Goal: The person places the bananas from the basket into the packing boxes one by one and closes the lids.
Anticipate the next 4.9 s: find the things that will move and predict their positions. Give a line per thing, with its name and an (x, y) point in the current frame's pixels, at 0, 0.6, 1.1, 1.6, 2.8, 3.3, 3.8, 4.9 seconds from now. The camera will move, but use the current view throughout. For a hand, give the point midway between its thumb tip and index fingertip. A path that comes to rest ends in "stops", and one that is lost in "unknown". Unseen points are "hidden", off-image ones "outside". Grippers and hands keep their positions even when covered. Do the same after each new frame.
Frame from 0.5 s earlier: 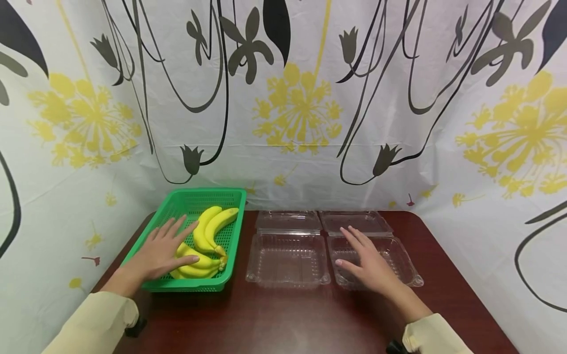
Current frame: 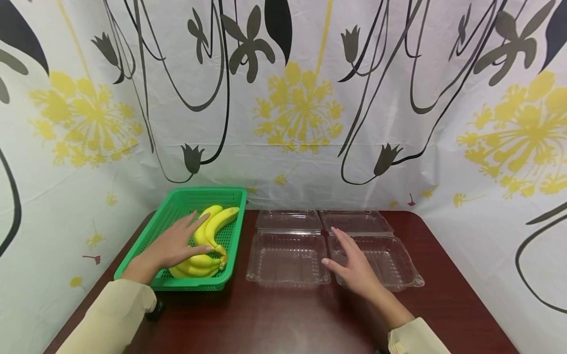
yellow banana bunch: (214, 226) (214, 226) (214, 226) (214, 226) (209, 226) (210, 220) (209, 211) (254, 218)
left hand: (215, 230) (222, 223) (223, 222) (219, 230) (211, 230) (207, 218) (201, 209) (244, 215)
right hand: (332, 244) (322, 248) (317, 255) (316, 258) (316, 263) (320, 262) stops

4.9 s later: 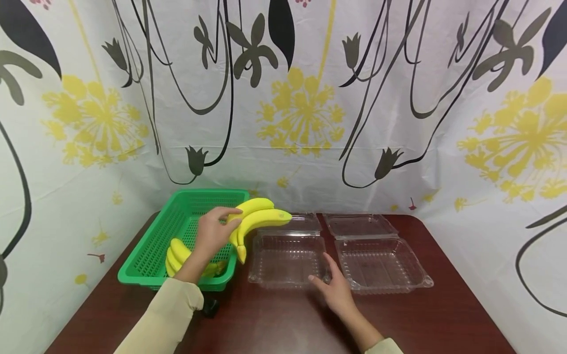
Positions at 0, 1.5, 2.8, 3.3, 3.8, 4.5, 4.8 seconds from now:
yellow banana bunch: (256, 217) (288, 244) (293, 251) (293, 250) (290, 250) (295, 252) (295, 252)
left hand: (246, 216) (278, 234) (282, 239) (280, 241) (271, 238) stops
right hand: (322, 265) (322, 264) (327, 264) (327, 262) (330, 249) (330, 229) (330, 229)

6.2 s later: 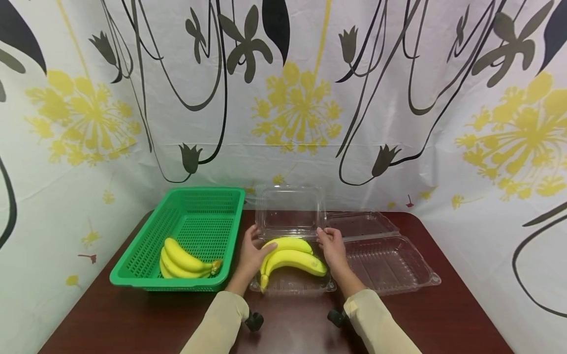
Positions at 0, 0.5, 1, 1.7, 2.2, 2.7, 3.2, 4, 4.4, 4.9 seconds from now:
clear plastic clamshell box: (291, 251) (293, 250) (294, 250) (295, 252) (296, 249) (295, 242) (295, 237) stops
left hand: (271, 234) (271, 228) (270, 221) (270, 231) (268, 233) (269, 234) (269, 240) stops
right hand: (327, 229) (330, 222) (334, 214) (338, 225) (336, 230) (334, 234) (333, 241) stops

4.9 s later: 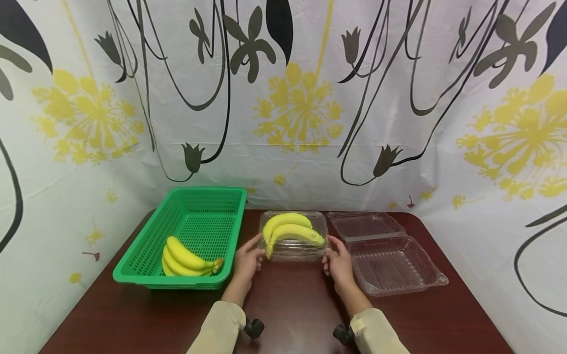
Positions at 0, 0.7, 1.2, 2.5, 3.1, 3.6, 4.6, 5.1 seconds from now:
clear plastic clamshell box: (293, 235) (290, 233) (283, 229) stops
left hand: (267, 242) (263, 240) (256, 236) (268, 234) (228, 241) (207, 246) (194, 257) (192, 262)
right hand: (333, 242) (328, 242) (321, 234) (326, 238) (362, 242) (383, 244) (407, 242) (411, 245)

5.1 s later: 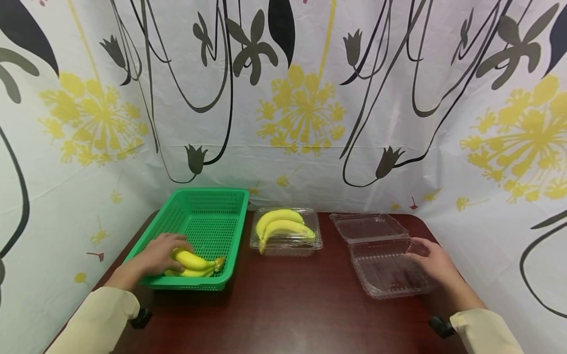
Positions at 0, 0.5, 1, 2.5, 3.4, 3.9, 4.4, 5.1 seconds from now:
yellow banana bunch: (191, 263) (192, 262) (192, 258) (221, 225) (273, 223) (307, 231) (335, 235) (348, 253)
clear plastic clamshell box: (387, 257) (378, 256) (368, 256) (348, 255) stops
left hand: (195, 263) (194, 262) (198, 254) (221, 224) (272, 218) (306, 222) (332, 227) (349, 243)
right hand: (413, 247) (411, 251) (405, 254) (387, 253) stops

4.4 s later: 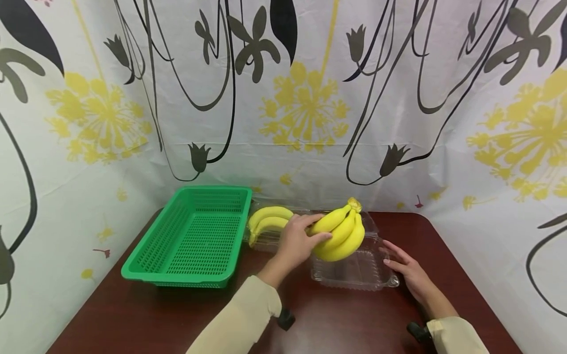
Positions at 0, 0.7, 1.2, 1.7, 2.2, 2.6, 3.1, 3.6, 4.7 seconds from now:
yellow banana bunch: (337, 234) (351, 251) (356, 262) stops
clear plastic clamshell box: (355, 263) (355, 263) (355, 263) (355, 263) (355, 263) (355, 263) (351, 250) stops
left hand: (334, 225) (352, 242) (360, 251) (353, 250) (334, 250) (320, 253) (323, 262) (327, 268) (327, 269)
right hand: (388, 250) (387, 250) (388, 250) (388, 250) (388, 250) (389, 250) (398, 235) (399, 224) (406, 224)

